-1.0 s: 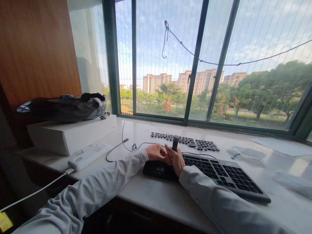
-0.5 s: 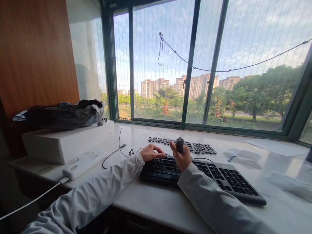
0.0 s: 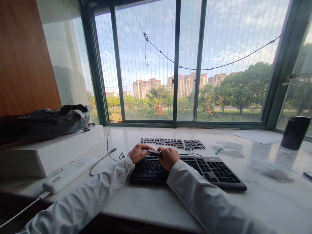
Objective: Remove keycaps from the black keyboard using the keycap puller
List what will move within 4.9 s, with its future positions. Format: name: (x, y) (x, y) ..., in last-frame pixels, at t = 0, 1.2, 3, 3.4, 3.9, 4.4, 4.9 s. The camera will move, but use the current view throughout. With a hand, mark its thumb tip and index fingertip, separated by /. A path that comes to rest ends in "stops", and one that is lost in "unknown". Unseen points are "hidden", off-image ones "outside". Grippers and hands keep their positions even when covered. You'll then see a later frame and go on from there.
black-handled keycap puller: (155, 153) (155, 151) (152, 158) (152, 157) (155, 154) (159, 150) (174, 139)
left hand: (152, 151)/(155, 150) (154, 152)/(154, 153) (155, 143)/(154, 143) (155, 144)/(154, 144) (155, 142)/(154, 141) (156, 154)/(152, 156) (154, 166)/(154, 164)
right hand: (160, 155)/(158, 154) (159, 154)/(158, 154) (161, 163)/(160, 157) (161, 162)/(160, 157) unknown

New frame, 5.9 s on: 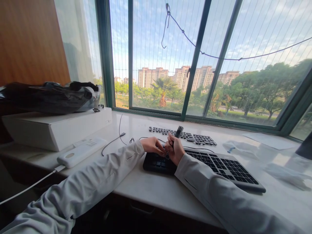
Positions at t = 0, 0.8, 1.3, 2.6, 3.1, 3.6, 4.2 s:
black-handled keycap puller: (178, 135) (173, 138) (174, 138) (172, 140) (165, 143) (163, 145) (167, 140)
right hand: (170, 129)/(172, 143) (162, 138)/(168, 150) (164, 138)/(168, 149) (164, 142)/(167, 149) (170, 143)/(171, 143) (169, 147)/(168, 143) (172, 143)/(170, 143)

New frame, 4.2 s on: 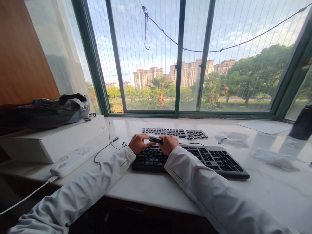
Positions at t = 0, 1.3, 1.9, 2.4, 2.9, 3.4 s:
black-handled keycap puller: (156, 140) (145, 158) (145, 158) (147, 154) (154, 142) (168, 129)
left hand: (155, 143)/(152, 142) (152, 131)/(151, 131) (154, 134)/(153, 133) (152, 123)/(150, 122) (154, 139)/(152, 139) (152, 150)/(152, 150)
right hand: (160, 142)/(159, 142) (152, 155)/(153, 151) (153, 155)/(152, 152) (152, 151)/(153, 149) (158, 140)/(161, 143) (157, 128)/(162, 139)

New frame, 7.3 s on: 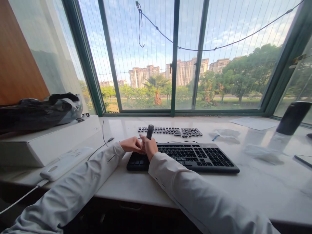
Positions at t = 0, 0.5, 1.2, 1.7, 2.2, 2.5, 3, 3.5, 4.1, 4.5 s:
black-handled keycap puller: hidden hidden (141, 143) (145, 141) (150, 135) (155, 131) (153, 132) (153, 130) (132, 161) (131, 163)
small black keycap: hidden hidden hidden hidden (141, 135) (144, 134) (143, 135) (139, 135) (135, 135) (138, 133)

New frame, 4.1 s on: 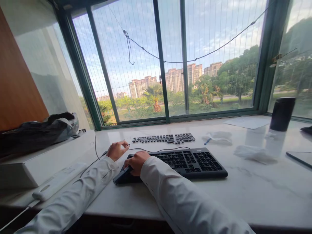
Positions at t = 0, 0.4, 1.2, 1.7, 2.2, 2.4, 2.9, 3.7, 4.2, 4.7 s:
left hand: (129, 146)/(128, 146) (132, 146)/(132, 146) (136, 144)/(136, 143) (140, 142)/(139, 141) (141, 143)/(139, 141) (140, 142)/(139, 141) (140, 143)/(139, 144) (140, 143)/(140, 143) (139, 143)/(140, 142) (138, 140)/(138, 139)

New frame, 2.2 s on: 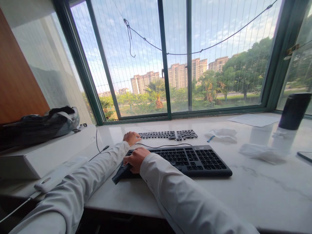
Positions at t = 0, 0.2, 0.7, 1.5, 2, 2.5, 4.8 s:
black-handled keycap puller: (121, 172) (121, 172) (121, 172) (121, 172) (121, 173) (121, 171) (126, 144)
left hand: (141, 138)/(140, 137) (141, 138)/(140, 137) (141, 139)/(140, 139) (141, 139)/(140, 139) (140, 139)/(141, 138) (139, 136)/(138, 135) (131, 161)/(133, 157)
right hand: (131, 169)/(126, 163) (131, 169)/(126, 163) (131, 169)/(125, 163) (131, 169)/(125, 163) (131, 169)/(125, 163) (131, 167)/(126, 161) (118, 148)/(122, 156)

